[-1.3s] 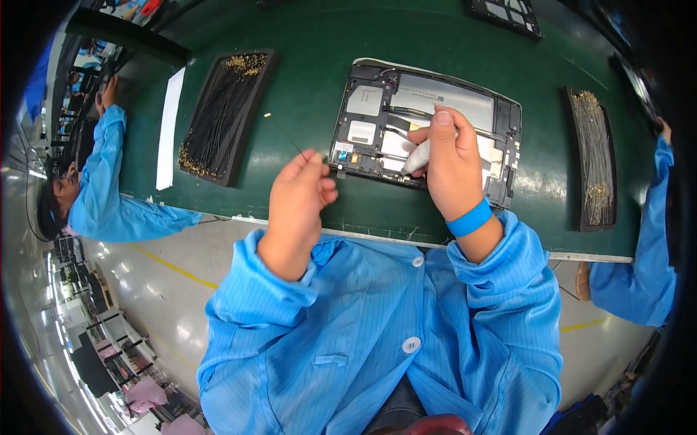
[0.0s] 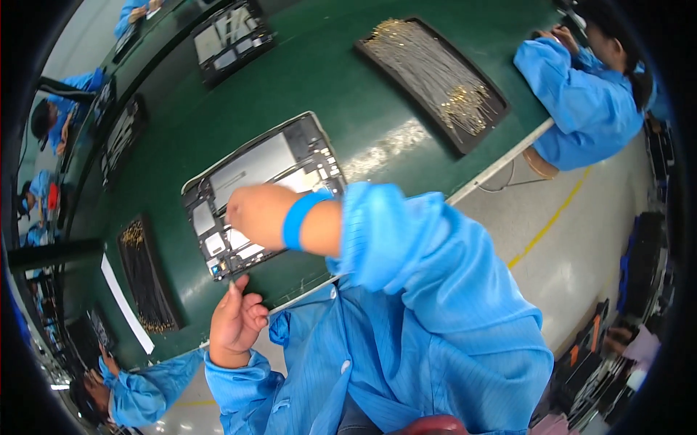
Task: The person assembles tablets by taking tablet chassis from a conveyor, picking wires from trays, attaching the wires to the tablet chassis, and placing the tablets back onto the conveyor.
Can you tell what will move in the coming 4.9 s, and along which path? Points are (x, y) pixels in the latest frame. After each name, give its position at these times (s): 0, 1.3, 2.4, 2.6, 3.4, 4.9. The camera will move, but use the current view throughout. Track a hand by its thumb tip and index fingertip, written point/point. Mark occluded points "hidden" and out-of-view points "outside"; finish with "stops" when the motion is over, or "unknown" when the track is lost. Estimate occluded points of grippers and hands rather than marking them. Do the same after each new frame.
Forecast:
open tablet chassis: (264, 194) (273, 196) (268, 198) (268, 198) (272, 197) (153, 128)
white wrapped pressing tool: hidden hidden (323, 219) (324, 220) (309, 229) (300, 115)
left hand: (230, 290)/(246, 278) (256, 297)/(261, 280) (304, 244)/(299, 235) (305, 244)/(301, 234) (305, 248)/(302, 236) (118, 169)/(143, 171)
right hand: (236, 218)/(241, 215) (479, 109)/(480, 111) (339, 198)/(328, 173) (338, 202)/(328, 176) (305, 221)/(308, 210) (272, 81)/(283, 86)

